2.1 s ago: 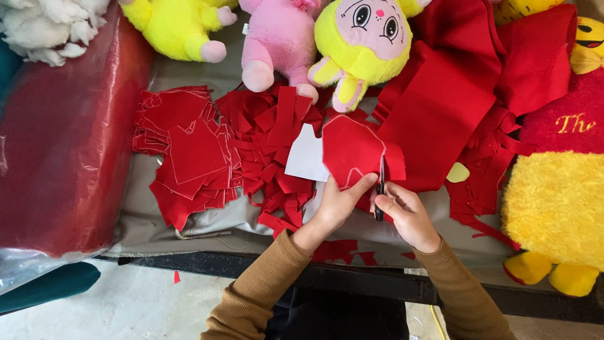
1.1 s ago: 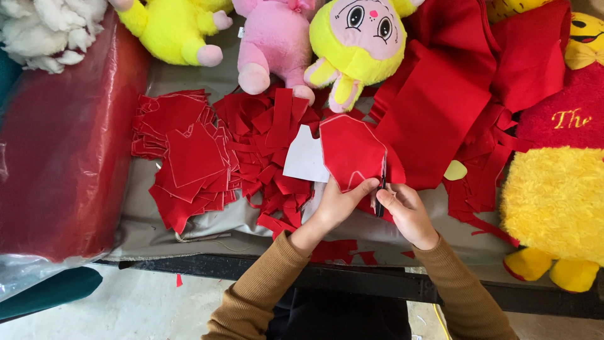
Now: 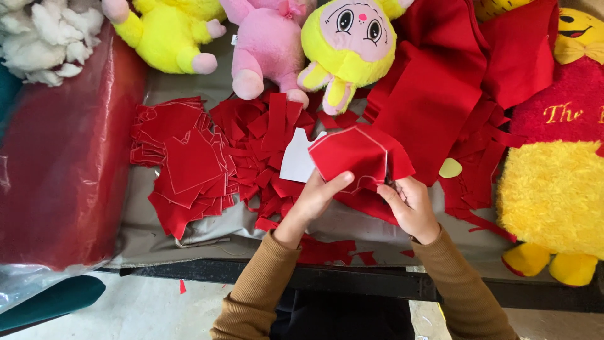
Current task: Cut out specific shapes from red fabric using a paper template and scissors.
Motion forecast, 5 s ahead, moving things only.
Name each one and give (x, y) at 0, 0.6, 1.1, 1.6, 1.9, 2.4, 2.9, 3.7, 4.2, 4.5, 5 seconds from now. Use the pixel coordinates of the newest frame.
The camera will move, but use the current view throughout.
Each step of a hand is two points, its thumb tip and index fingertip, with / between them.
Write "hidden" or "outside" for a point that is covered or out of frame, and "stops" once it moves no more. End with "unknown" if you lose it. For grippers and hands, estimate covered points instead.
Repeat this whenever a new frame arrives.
red fabric piece with chalk outline: (351, 157) (351, 163) (350, 162) (353, 163) (353, 163) (347, 166) stops
black thread snips: (391, 179) (385, 190) (383, 191) (387, 189) (386, 188) (372, 195) (376, 194) stops
left hand: (358, 173)/(353, 146) (367, 174)/(354, 157) (364, 173)/(355, 158) (367, 177)/(357, 163) (368, 178)/(361, 166) (370, 174)/(356, 159) (375, 177)/(363, 161) (377, 182)/(367, 165) (371, 182)/(362, 167) (372, 184)/(367, 171) (372, 185)/(368, 174)
right hand: (385, 189)/(384, 185) (379, 195)/(387, 209) (378, 195)/(378, 205) (383, 192)/(384, 204) (379, 189)/(377, 202) (369, 199)/(369, 212) (369, 197)/(367, 204) (371, 195)/(370, 205) stops

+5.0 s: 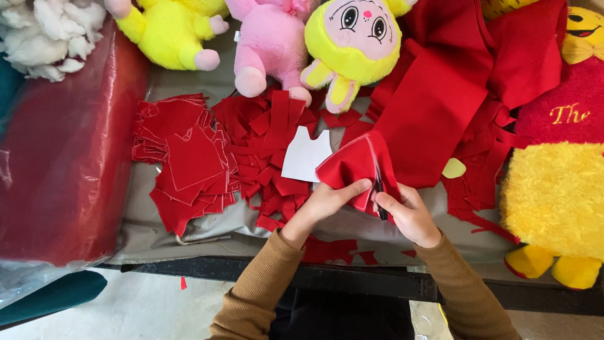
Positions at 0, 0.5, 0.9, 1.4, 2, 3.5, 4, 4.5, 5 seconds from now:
red fabric piece with chalk outline: (351, 163) (355, 169) (357, 171) (359, 175) (358, 175) (355, 171) (350, 165) stops
black thread snips: (379, 189) (382, 187) (384, 186) (387, 186) (387, 185) (434, 156) (415, 157) (455, 146) (396, 168)
red fabric offcut strip: hidden (389, 162) (393, 164) (396, 167) (396, 166) hidden (424, 162) (428, 154) (428, 154)
left hand: (373, 183)/(370, 171) (375, 188)/(373, 175) (375, 192)/(373, 183) (375, 197)/(373, 189) (374, 197)/(370, 194) (370, 191)/(366, 185) (369, 179)/(364, 174) (366, 172)/(363, 164) (367, 173)/(361, 170)
right hand: (375, 192)/(374, 205) (377, 189)/(374, 199) (378, 187)/(374, 197) (382, 189)/(380, 199) (382, 188)/(380, 198) (447, 163)/(419, 151) (406, 168)/(415, 163) (449, 164)/(470, 137) (389, 185)/(388, 163)

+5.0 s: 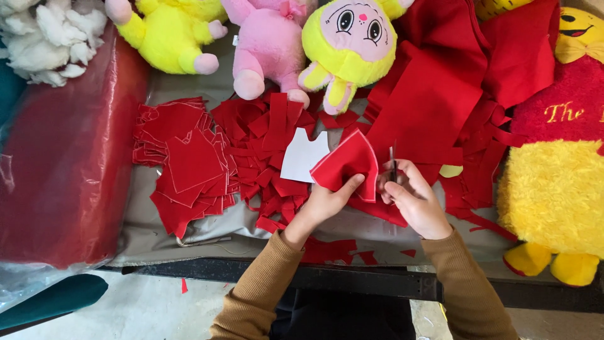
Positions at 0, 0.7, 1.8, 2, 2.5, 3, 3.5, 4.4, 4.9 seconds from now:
red fabric piece with chalk outline: (347, 163) (356, 164) (361, 194) (359, 187) (351, 178) stops
black thread snips: (394, 168) (397, 168) (386, 173) (387, 168) (380, 178) stops
left hand: (365, 173)/(359, 170) (365, 164)/(367, 161) (354, 166)/(355, 160) (362, 179)/(356, 162) (361, 182)/(355, 163) (356, 174)/(347, 163) stops
right hand: (387, 186)/(386, 164) (384, 181)/(384, 176) (379, 185)/(384, 195) (388, 177)/(394, 193) (382, 182)/(377, 183) (381, 180)/(387, 194) (381, 178)/(389, 193) (381, 179)/(380, 189) (380, 178)/(378, 187)

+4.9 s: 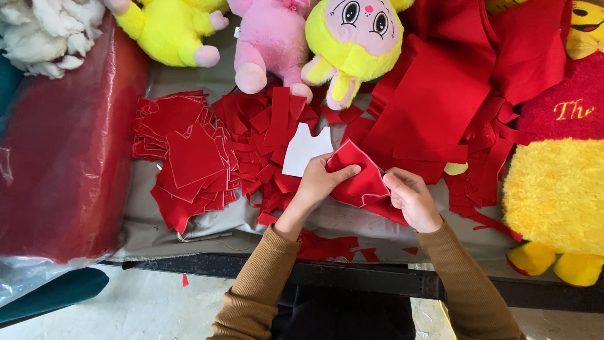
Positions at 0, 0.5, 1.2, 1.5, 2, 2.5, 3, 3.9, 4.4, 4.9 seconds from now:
red fabric piece with chalk outline: (358, 176) (358, 176) (363, 184) (364, 184) (365, 184) (364, 184) (364, 184) (364, 185) (364, 185) (368, 191)
left hand: (364, 169)/(355, 163) (364, 170)/(355, 164) (372, 181)/(364, 173) (374, 181)/(366, 172) (374, 181)/(367, 171) (372, 180)/(366, 171) (372, 181)/(366, 170) (374, 182)/(368, 172) (372, 172)/(369, 174) (379, 182)/(374, 181)

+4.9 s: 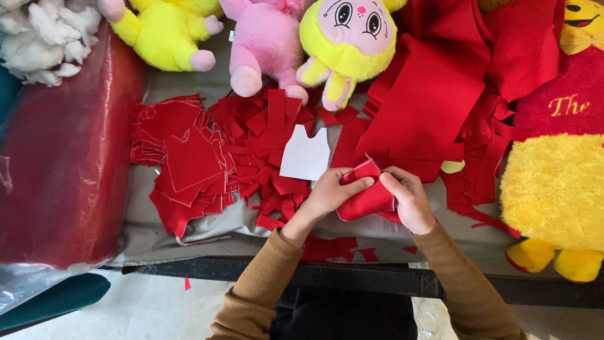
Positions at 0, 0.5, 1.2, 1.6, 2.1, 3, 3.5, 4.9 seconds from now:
red fabric piece with chalk outline: (365, 192) (360, 183) (365, 169) (369, 174) (364, 168) (332, 155) (338, 160) (339, 160)
black thread snips: (377, 168) (393, 160) (406, 161) (410, 161) (416, 165) (372, 171) (378, 170) (379, 170)
left hand: (375, 182)/(371, 182) (366, 171)/(364, 174) (343, 151)/(351, 157) (355, 169)/(358, 168) (343, 154)/(352, 157) (356, 163)/(354, 171) (363, 169)/(360, 174) (363, 169)/(360, 173)
right hand: (378, 176)/(374, 184) (396, 166)/(392, 179) (408, 166)/(398, 173) (410, 165)/(400, 170) (418, 168)/(400, 168) (377, 180)/(365, 184) (383, 179)/(373, 185) (382, 179)/(376, 189)

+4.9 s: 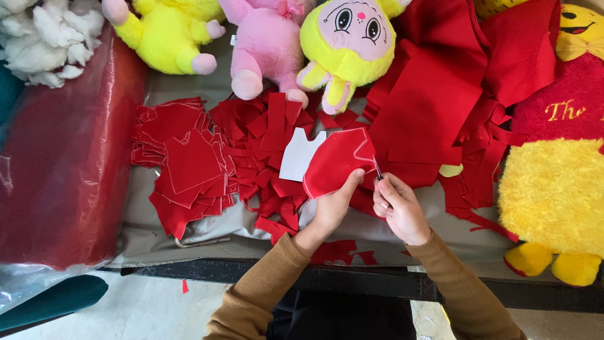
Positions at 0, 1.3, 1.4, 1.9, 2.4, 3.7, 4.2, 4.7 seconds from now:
red fabric piece with chalk outline: (339, 161) (342, 161) (341, 159) (343, 162) (346, 163) (349, 162) stops
left hand: (363, 170)/(360, 175) (373, 172)/(357, 168) (365, 172)/(351, 163) (371, 178)/(358, 162) (368, 178)/(363, 164) (371, 181)/(364, 167) (371, 182)/(363, 167) (371, 187)/(362, 173)
right hand: (382, 180)/(376, 191) (380, 181)/(378, 196) (380, 183)/(379, 199) (381, 184)/(376, 200) (381, 186)/(383, 203) stops

